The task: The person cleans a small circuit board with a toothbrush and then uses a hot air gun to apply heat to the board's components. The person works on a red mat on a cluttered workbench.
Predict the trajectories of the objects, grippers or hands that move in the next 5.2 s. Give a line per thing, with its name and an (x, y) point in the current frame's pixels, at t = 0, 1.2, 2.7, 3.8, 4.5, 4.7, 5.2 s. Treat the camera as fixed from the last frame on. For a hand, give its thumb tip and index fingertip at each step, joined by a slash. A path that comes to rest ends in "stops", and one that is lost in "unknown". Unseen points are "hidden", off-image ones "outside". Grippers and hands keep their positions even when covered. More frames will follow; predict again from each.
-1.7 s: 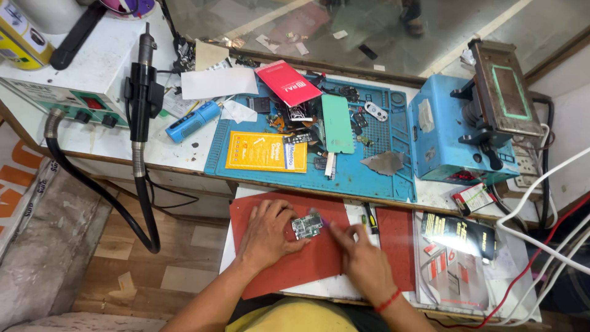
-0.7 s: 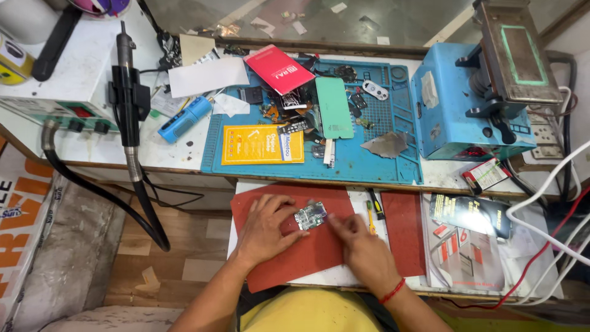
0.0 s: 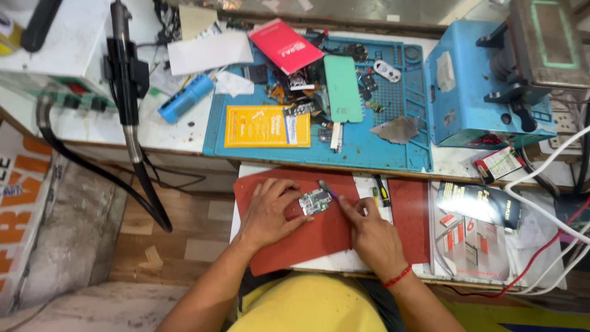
purple and teal toothbrush: (338, 199) (340, 198) (331, 202) (381, 209) stops
black hot air gun with hose: (123, 72) (123, 72) hidden (119, 117) (316, 213) (315, 210) (263, 208)
left hand: (309, 221)/(301, 195) (312, 219)/(303, 193) (314, 217)/(304, 193) (130, 114)/(99, 108) (284, 240)/(276, 224) (308, 276)/(291, 245) (272, 199)/(278, 194)
right hand: (349, 226)/(328, 200) (350, 224)/(329, 199) (350, 222)/(327, 197) (384, 224)/(391, 207) (340, 214)/(343, 201) (331, 219)/(336, 205) (338, 209)/(336, 179)

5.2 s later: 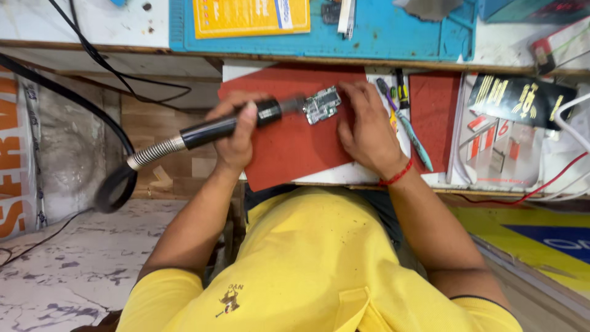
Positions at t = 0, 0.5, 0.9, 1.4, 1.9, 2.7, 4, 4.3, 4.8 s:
small green circuit board: (323, 105) (323, 109) (323, 108) (325, 109) (324, 101) (327, 103) (329, 104) (331, 103) (335, 95)
black hot air gun with hose: (242, 121) (251, 115) (248, 113) (250, 108) (260, 118) (258, 110) (262, 111) (262, 115) (270, 116)
left hand: (256, 110)/(265, 102) (275, 112)/(276, 100) (274, 111)/(272, 94) (276, 107)/(275, 94) (283, 116)/(282, 101) (285, 114)/(283, 96) (289, 119)/(286, 99) (283, 118)/(281, 101) (282, 112)/(278, 97)
right hand: (343, 119)/(340, 78) (339, 114)/(328, 79) (342, 113)/(333, 80) (344, 109)/(332, 84) (341, 106)/(337, 80) (343, 103)/(339, 78) (348, 102)/(340, 77) (351, 103)/(344, 77) (344, 110)/(346, 75)

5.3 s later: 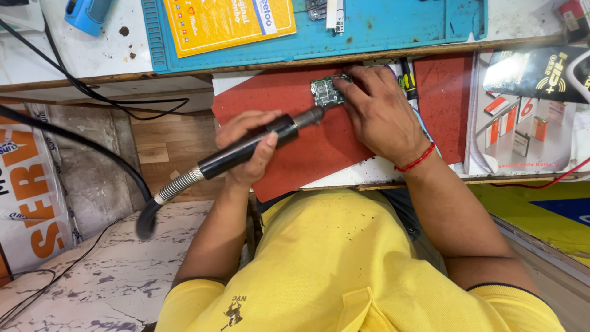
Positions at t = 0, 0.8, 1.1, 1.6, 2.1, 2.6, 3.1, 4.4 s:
small green circuit board: (329, 91) (327, 83) (323, 94) (323, 102) (320, 105) (321, 104) (321, 103) (321, 107)
black hot air gun with hose: (256, 143) (256, 142) (250, 139) (249, 136) (251, 130) (252, 136) (262, 144) (256, 139)
right hand: (348, 102)/(339, 80) (343, 106)/(341, 73) (342, 111)/(336, 81) (340, 116)/(334, 82) (343, 108)/(334, 83) stops

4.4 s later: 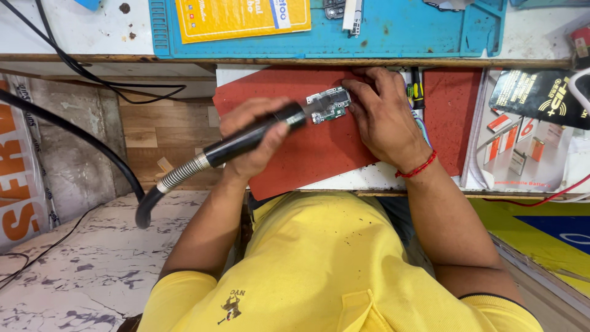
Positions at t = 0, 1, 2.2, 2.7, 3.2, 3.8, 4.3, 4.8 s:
left hand: (288, 127)/(283, 105) (286, 128)/(283, 109) (277, 119)/(278, 105) (280, 122)/(280, 106) stops

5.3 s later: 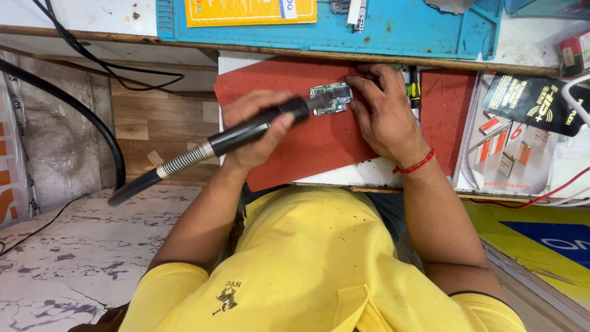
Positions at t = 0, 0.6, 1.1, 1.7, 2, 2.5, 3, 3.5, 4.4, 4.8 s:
right hand: (353, 104)/(350, 79) (353, 105)/(349, 80) (353, 105)/(348, 79) (351, 105)/(346, 80) (351, 104)/(348, 80) (351, 105)/(346, 80) (351, 104)/(348, 80) (351, 104)/(347, 80) (358, 103)/(354, 79) (347, 120)/(345, 83)

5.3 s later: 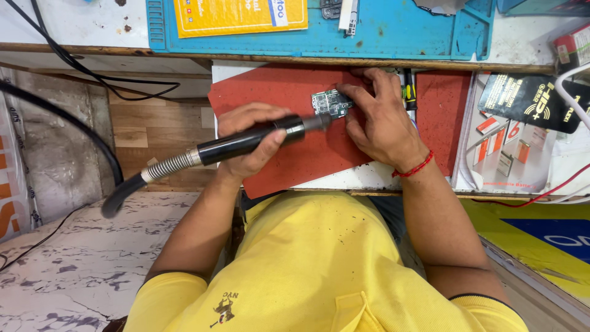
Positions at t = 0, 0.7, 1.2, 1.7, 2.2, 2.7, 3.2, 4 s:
black hot air gun with hose: (259, 139) (269, 139) (263, 134) (261, 130) (260, 127) (258, 128) (254, 131) (271, 142)
left hand: (281, 127)/(281, 109) (290, 131)/(287, 110) (288, 129)/(285, 110) (287, 129)/(286, 110) (290, 132)/(287, 109) (285, 124)/(281, 104) (280, 128)/(277, 108) (294, 134)/(290, 109)

